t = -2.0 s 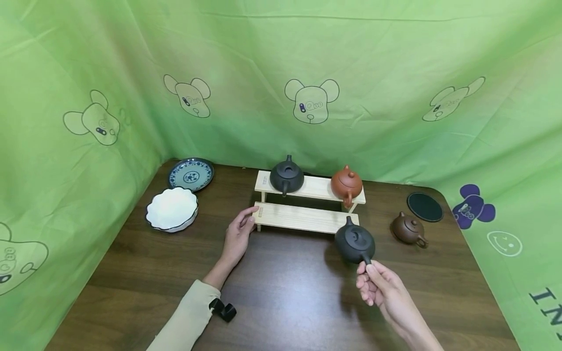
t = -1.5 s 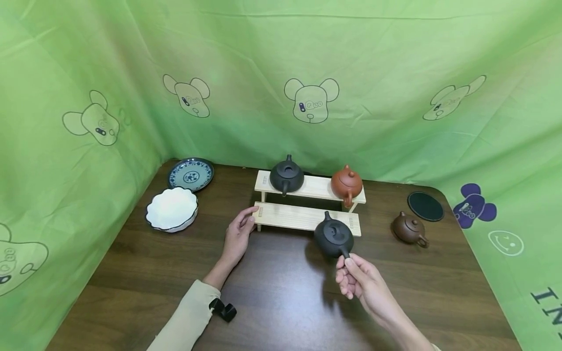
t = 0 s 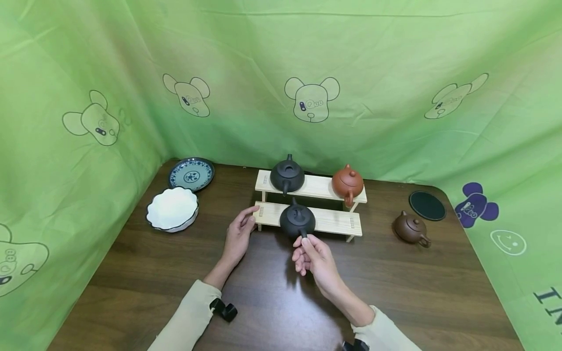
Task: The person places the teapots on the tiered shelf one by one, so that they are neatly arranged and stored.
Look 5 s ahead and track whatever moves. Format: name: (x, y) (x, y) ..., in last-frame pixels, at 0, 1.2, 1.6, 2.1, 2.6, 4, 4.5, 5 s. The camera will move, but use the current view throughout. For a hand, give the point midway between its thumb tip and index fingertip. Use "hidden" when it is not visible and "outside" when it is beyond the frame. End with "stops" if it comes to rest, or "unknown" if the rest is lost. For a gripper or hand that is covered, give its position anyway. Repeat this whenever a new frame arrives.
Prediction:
black clay teapot: (298, 221) (286, 213) stops
right hand: (302, 246) (281, 233) (279, 229) (278, 227) (279, 227) (299, 231) (316, 234) (346, 228)

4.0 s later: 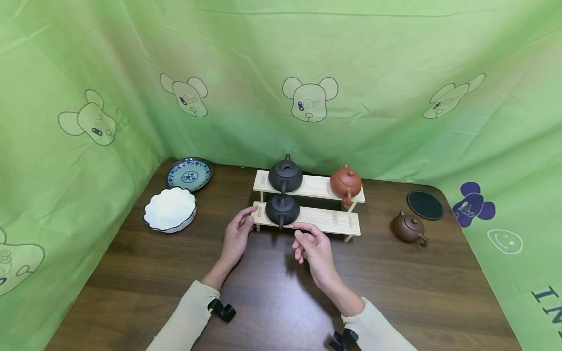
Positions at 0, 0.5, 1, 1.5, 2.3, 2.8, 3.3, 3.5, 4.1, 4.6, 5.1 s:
right hand: (298, 231) (314, 234) (345, 228) (377, 228) (418, 230) (439, 231) (438, 236) (436, 239) (428, 243) (424, 246) (420, 245)

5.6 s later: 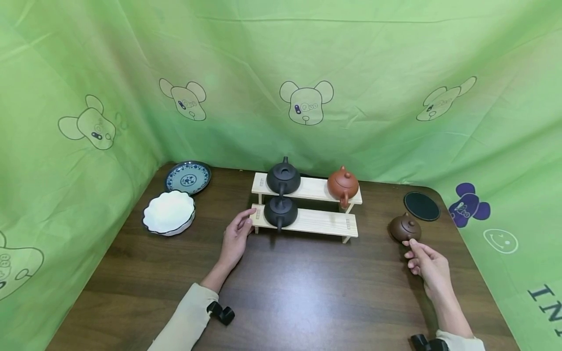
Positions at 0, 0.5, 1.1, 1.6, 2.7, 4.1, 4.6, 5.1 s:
dark brown clay teapot: (405, 229) (405, 230) (398, 228) (373, 230) (346, 228) (338, 217) stops
right hand: (414, 243) (413, 243) (406, 244) (386, 252) (355, 248) (342, 236) (343, 238) (354, 241)

